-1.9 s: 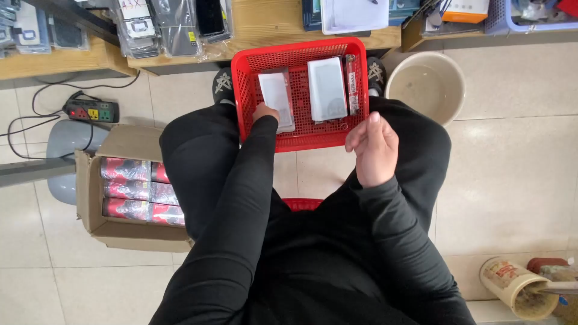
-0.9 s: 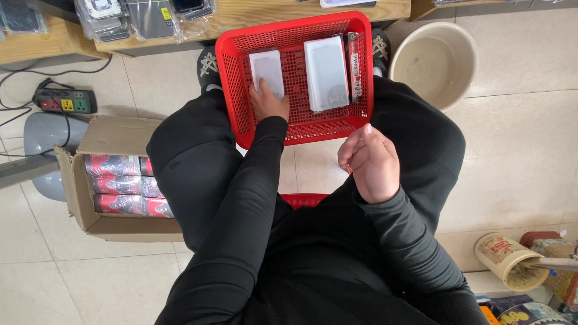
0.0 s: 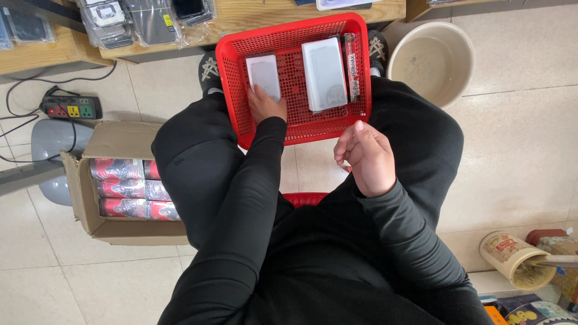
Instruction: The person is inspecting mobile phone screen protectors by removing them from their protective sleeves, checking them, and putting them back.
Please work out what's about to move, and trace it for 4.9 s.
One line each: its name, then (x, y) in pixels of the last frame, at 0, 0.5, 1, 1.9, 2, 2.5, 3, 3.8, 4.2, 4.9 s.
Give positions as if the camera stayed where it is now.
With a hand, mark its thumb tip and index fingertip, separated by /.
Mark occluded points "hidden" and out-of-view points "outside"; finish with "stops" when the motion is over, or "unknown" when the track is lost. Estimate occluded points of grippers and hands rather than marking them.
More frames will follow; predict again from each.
white protective sleeve: (324, 74) (324, 74) (324, 74) (316, 74) (316, 73) (315, 91) (280, 155) (284, 169) (321, 162) (329, 163)
black screen protector with eagle logo: hidden hidden hidden hidden hidden hidden hidden (288, 113) (340, 81) (366, 61)
left hand: (281, 100)/(255, 86) (283, 99)/(255, 86) (285, 93)/(255, 81) (301, 89)/(298, 88) (301, 85)/(299, 85) (299, 122)/(285, 110) (258, 143)/(302, 124) (267, 143)/(317, 143) (304, 139)/(368, 130) (320, 145)/(373, 155)
right hand: (360, 122)/(340, 139) (361, 123)/(342, 139) (362, 122)/(343, 137) (366, 119)/(347, 133) (368, 119)/(348, 133) (326, 137)/(320, 142) (296, 187)/(292, 189) (342, 157)/(323, 129) (389, 77)/(316, 41) (434, 20)/outside

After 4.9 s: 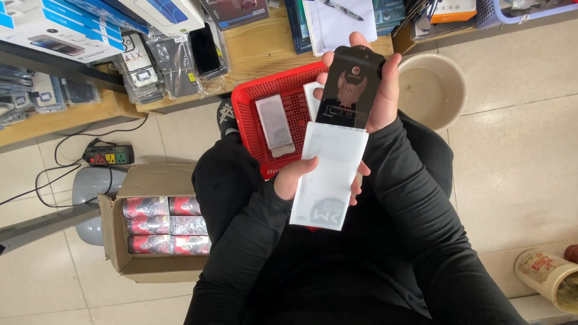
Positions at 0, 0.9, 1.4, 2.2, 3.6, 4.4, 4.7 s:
white protective sleeve: (329, 176) (300, 211) (251, 183) (206, 171) (262, 172) (245, 156) (277, 155)
black screen protector with eagle logo: (350, 93) (313, 141) (301, 146) (256, 127) (301, 152) (285, 143) (303, 156)
left hand: (317, 160)/(365, 167) (289, 124)/(334, 122) (274, 124)/(314, 117) (219, 108)/(267, 91) (276, 129)/(320, 131) (251, 116)/(292, 107) (279, 131)/(301, 118)
right hand: (396, 59)/(351, 39) (338, 91)/(305, 85) (320, 149)/(312, 97) (278, 208)/(253, 183) (335, 139)/(318, 95) (289, 192)/(263, 162) (311, 166)/(284, 131)

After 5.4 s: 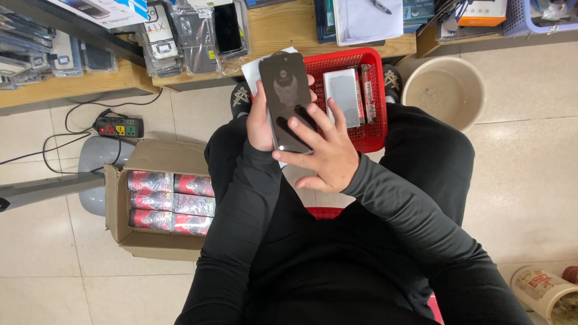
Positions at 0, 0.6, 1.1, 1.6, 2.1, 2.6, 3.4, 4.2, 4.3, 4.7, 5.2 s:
white protective sleeve: (256, 86) (300, 105) (301, 110) (283, 95) (249, 82) (225, 77) (254, 115) (304, 113) (307, 118) (327, 112) (307, 107)
black screen protector with eagle logo: (288, 103) (322, 132) (324, 135) (312, 121) (282, 101) (262, 90) (264, 91) (318, 117) (320, 118) (338, 118) (365, 111)
left hand: (256, 83)/(308, 76) (303, 112)/(314, 97) (306, 116)/(335, 105) (287, 95)/(322, 94) (252, 77)/(295, 66) (226, 78)/(265, 52) (225, 79)/(261, 53) (316, 110)/(303, 57) (335, 131)/(303, 58) (355, 138)/(324, 69) (331, 111)/(303, 67)
right hand: (296, 191)/(272, 156) (326, 150)/(306, 109) (347, 133)/(342, 84) (338, 127)/(337, 70) (321, 147)/(304, 102) (296, 179)/(277, 141) (313, 168)/(293, 129) (333, 149)/(308, 114) (336, 147)/(310, 111) (345, 111)/(346, 62) (403, 73)/(356, 56)

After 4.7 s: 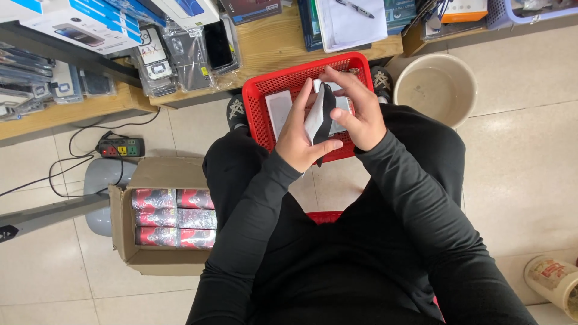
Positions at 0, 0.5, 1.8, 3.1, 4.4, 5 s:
white protective sleeve: (313, 117) (294, 114) (297, 120) (297, 121) (290, 161) (288, 164)
black screen protector with eagle logo: (324, 122) (349, 114) (340, 113) (340, 113) (301, 118) (300, 119)
left hand: (343, 140)/(307, 77) (317, 116)/(286, 76) (321, 107)/(299, 82) (318, 110)/(299, 86) (270, 115)/(320, 106) (274, 116)/(314, 100)
right hand: (329, 115)/(327, 68) (379, 74)/(336, 62) (369, 72)/(332, 63) (369, 75)/(335, 63) (321, 112)/(321, 118) (302, 150)/(287, 147)

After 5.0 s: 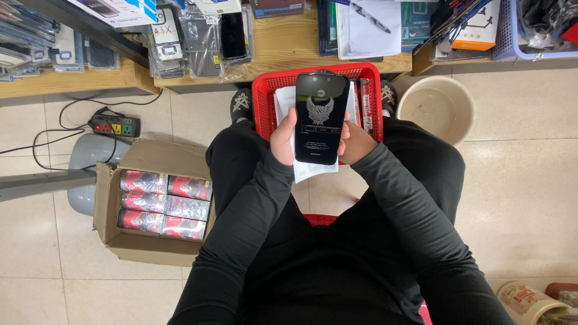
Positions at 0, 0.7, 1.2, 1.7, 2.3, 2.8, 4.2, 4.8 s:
white protective sleeve: (303, 161) (302, 155) (296, 114) (319, 116) (320, 114) (313, 120) (329, 111) (331, 113)
black screen protector with eagle logo: (321, 117) (307, 104) (315, 112) (337, 135) (333, 134) (333, 124) (373, 120) (378, 120)
left hand: (295, 111)/(338, 101) (286, 87)/(324, 83) (293, 94)/(323, 92) (323, 115)/(354, 134) (326, 113)/(351, 103) (319, 115)/(345, 105) (328, 115)/(327, 110) (326, 118)/(325, 111)
right hand: (314, 149)/(299, 145) (344, 107)/(344, 79) (313, 168)/(293, 131) (358, 131)/(350, 84) (344, 137)/(342, 88) (370, 110)/(362, 70) (398, 105)/(385, 64) (408, 98)/(387, 65)

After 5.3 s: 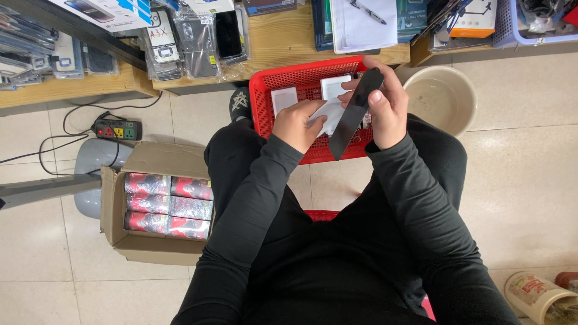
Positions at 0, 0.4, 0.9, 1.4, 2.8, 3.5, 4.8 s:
white protective sleeve: (328, 116) (324, 135) (317, 125) (314, 114) (317, 135) (321, 128) (304, 113)
black screen protector with eagle logo: (355, 114) (362, 102) (374, 86) (367, 86) (324, 95) hidden hidden
left hand: (325, 117)/(325, 103) (321, 120)/(331, 97) (324, 106)/(323, 104) (324, 108)/(324, 108) (325, 104)/(322, 104) (333, 113)/(324, 105) (261, 69)/(275, 57)
right hand: (372, 93)/(363, 61) (389, 76)/(376, 52) (419, 62)/(402, 54) (411, 63)/(396, 56) (330, 110)/(326, 87) (333, 108)/(335, 89) (300, 150)/(299, 157)

